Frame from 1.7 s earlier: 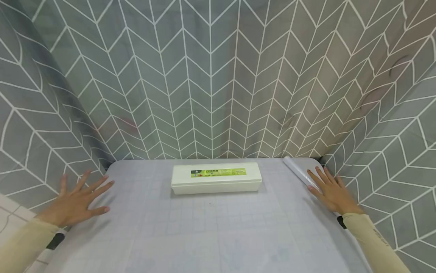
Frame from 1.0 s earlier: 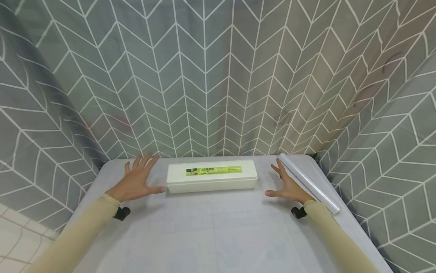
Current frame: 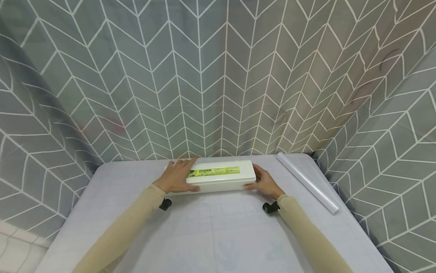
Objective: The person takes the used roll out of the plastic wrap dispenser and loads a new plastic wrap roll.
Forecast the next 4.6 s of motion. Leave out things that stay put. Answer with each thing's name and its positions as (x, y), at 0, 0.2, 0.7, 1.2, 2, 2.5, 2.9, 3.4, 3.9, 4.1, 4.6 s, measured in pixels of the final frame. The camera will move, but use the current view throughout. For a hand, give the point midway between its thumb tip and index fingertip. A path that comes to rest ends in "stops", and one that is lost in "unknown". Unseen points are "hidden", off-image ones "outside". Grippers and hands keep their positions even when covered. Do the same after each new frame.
white dispenser lid with green label: (211, 171) (211, 172) (211, 172) (210, 172) (211, 170) (197, 162) (173, 161) (149, 163) (125, 173) (120, 175) (114, 181)
left hand: (196, 174) (196, 176) (196, 176) (195, 177) (194, 177) (181, 169) (159, 170) (134, 174) (111, 187) (105, 191) (100, 199)

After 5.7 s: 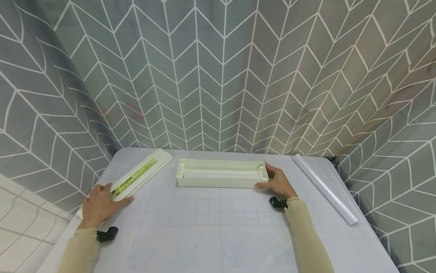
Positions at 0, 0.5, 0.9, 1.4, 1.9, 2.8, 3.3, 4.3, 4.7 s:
left hand: (117, 194) (117, 195) (114, 194) (125, 187) (170, 175) (186, 172) stops
right hand: (257, 174) (257, 174) (257, 175) (257, 174) (256, 174) (258, 169) (245, 161) (231, 177) (232, 177)

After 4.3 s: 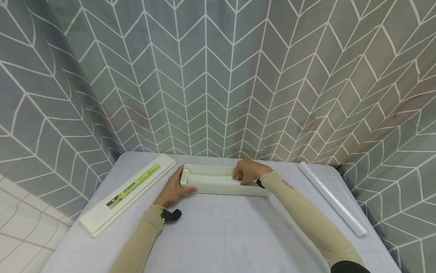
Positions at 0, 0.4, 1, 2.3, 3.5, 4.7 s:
whitish used roll: (225, 180) (224, 180) (223, 180) (228, 160) (223, 162) (225, 163)
right hand: (236, 183) (237, 183) (240, 185) (240, 162) (234, 166) (241, 164)

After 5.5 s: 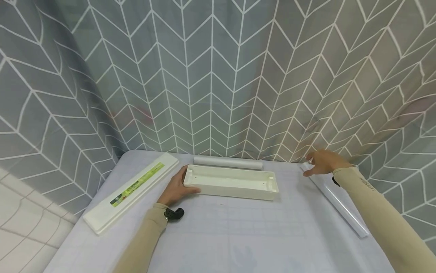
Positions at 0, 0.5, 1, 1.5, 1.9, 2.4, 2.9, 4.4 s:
shiny new plastic wrap roll: (332, 196) (332, 196) (332, 196) (332, 196) (332, 196) (321, 185) (303, 173) (235, 174)
right hand: (306, 169) (323, 184) (324, 189) (327, 189) (326, 190) (313, 182) (293, 172) (230, 178)

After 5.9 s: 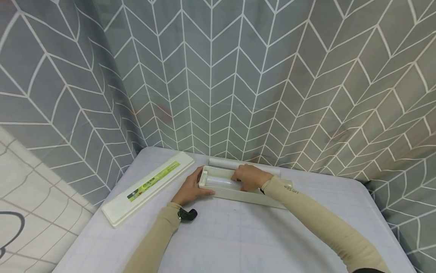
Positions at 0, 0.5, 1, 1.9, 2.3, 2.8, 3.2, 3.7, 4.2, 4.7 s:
left hand: (211, 181) (211, 181) (210, 181) (209, 178) (200, 170) (167, 161) (152, 178) (153, 183) stops
right hand: (241, 188) (239, 188) (235, 186) (279, 180) (286, 184) (286, 191) (286, 195) stops

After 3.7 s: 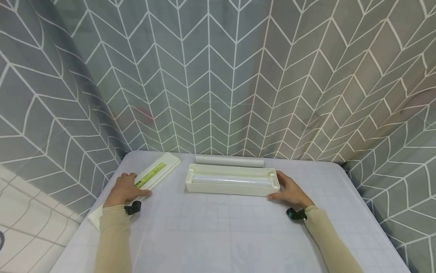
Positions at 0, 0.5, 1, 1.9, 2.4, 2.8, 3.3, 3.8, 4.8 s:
white dispenser lid with green label: (138, 184) (138, 183) (138, 181) (164, 165) (205, 161) (224, 167) (232, 173) stops
left hand: (139, 186) (139, 187) (137, 186) (162, 167) (201, 162) (221, 170) (233, 176) stops

